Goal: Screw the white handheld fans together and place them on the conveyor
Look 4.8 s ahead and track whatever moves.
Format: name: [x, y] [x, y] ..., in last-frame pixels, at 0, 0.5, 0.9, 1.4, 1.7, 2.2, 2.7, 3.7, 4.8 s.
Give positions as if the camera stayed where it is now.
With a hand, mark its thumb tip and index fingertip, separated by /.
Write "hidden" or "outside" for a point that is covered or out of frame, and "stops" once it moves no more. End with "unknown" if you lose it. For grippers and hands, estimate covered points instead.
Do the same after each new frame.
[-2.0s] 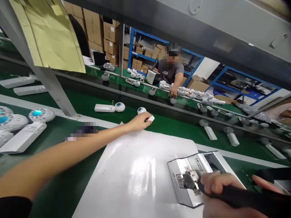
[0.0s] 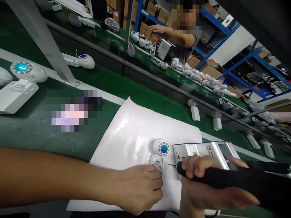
black electric screwdriver: [230, 179] [215, 157] [240, 179] [273, 189] [256, 197] [268, 201] [256, 190] [234, 170] [217, 151]
white handheld fan: [159, 157] [158, 156] [156, 154] [144, 87] outside stops
white handheld fan: [194, 110] [194, 110] [194, 110] [194, 110] [194, 110] [174, 95] [164, 155] [164, 155] [160, 153]
left hand: [157, 203]/[154, 197] [157, 203]/[154, 196] [159, 191]/[154, 179] [131, 96]/[131, 95] [170, 116]/[171, 109] [173, 112]/[175, 106] [157, 198]/[156, 191] [157, 198]/[157, 192] [159, 199]/[157, 190]
right hand: [278, 214]/[232, 158] [204, 159]/[197, 146] [255, 200]/[227, 162] [248, 177]/[256, 166] outside/[260, 169] outside/[261, 177] unknown

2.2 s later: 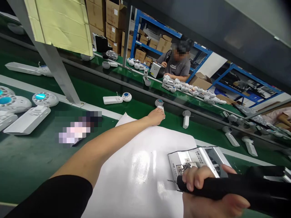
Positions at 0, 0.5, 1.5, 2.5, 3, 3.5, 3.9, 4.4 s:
black electric screwdriver: [232, 188] [222, 180] [203, 165] [197, 153] [213, 169] [235, 192] [237, 181] [212, 180]
white handheld fan: [161, 108] [155, 160] [153, 159] [149, 157] [146, 141] [155, 112] stops
white handheld fan: [186, 119] [186, 119] [186, 119] [186, 119] [186, 119] [186, 119] [131, 97] [154, 164]
left hand: [166, 122]/[167, 117] [155, 209]/[154, 202] [154, 209]/[155, 203] [157, 209]/[154, 201] [150, 167]/[146, 161] [150, 118]/[153, 112] [134, 106]/[133, 104] [151, 207]/[151, 202]

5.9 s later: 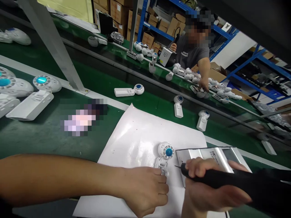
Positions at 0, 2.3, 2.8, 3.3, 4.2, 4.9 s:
black electric screwdriver: [234, 182] hidden hidden outside [219, 184] [210, 157]
white handheld fan: [163, 161] [125, 82] [102, 73] stops
white handheld fan: [178, 106] [178, 106] [147, 83] [161, 102] [157, 161] [155, 160]
white handheld fan: [203, 120] [203, 120] [203, 120] [177, 107] [161, 170] [161, 170]
left hand: [155, 207]/[156, 202] [113, 93]/[115, 87] [144, 102]/[146, 97] [168, 120]/[169, 114] [150, 211]/[149, 206] [151, 209]/[151, 206]

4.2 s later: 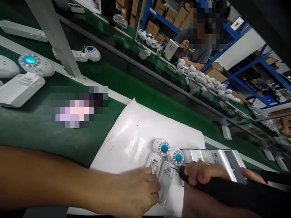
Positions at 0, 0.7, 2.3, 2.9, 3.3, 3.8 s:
black electric screwdriver: [232, 193] [222, 162] [201, 151] [245, 199] [220, 174] [221, 160]
left hand: [149, 208]/[148, 203] [151, 206]/[151, 204] [149, 208]/[151, 199] [152, 207]/[150, 203] [155, 207]/[153, 201] [150, 209]/[153, 201]
right hand: outside/[248, 171] [209, 167]/[202, 151] [177, 157]/[176, 140] outside/[270, 179] [241, 194]/[216, 154] [207, 161]/[198, 149]

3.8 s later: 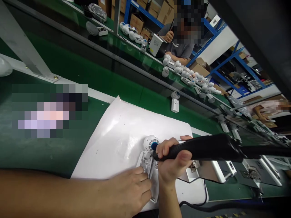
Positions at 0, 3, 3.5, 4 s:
black electric screwdriver: [202, 148] [284, 207] [230, 182] [209, 158]
white handheld fan: [175, 101] [150, 93] [157, 159] [155, 157]
left hand: [143, 206]/[145, 198] [155, 106]/[154, 104] [153, 205]/[146, 194] [148, 202]/[146, 196]
right hand: [189, 151]/[183, 141] outside/[266, 185] outside/[225, 154] [207, 172]/[190, 144]

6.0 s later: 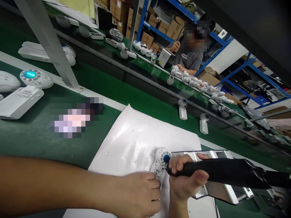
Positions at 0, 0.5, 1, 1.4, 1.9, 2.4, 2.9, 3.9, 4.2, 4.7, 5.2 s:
black electric screwdriver: [221, 171] [220, 206] outside [268, 204] [232, 191] [211, 168] [200, 159] [219, 171] [214, 167] outside [273, 208]
white handheld fan: [160, 167] [154, 139] [146, 95] [41, 45] stops
white handheld fan: [182, 109] [182, 109] [182, 109] [171, 100] [159, 163] [158, 164] [158, 164] [159, 164] [159, 165] [171, 113] [164, 108]
white handheld fan: [204, 123] [204, 123] [204, 123] [204, 123] [204, 123] [204, 123] [204, 123] [204, 123] [204, 123] [204, 123] [145, 91]
left hand: [155, 215]/[151, 207] [145, 157]/[143, 154] [142, 98]/[143, 95] [169, 114]/[170, 109] [154, 212]/[151, 202] [158, 216]/[152, 204] [158, 212]/[153, 203] [158, 214]/[153, 202] [156, 211]/[152, 196] [164, 120]/[166, 115] [136, 101]/[139, 97]
right hand: [209, 174]/[199, 158] outside/[224, 217] outside outside/[259, 179] outside/[236, 169] [209, 178]/[195, 150] [190, 165]/[189, 149] [213, 175]/[203, 155] [204, 169]/[197, 155] outside/[276, 196] [272, 214]/[256, 181]

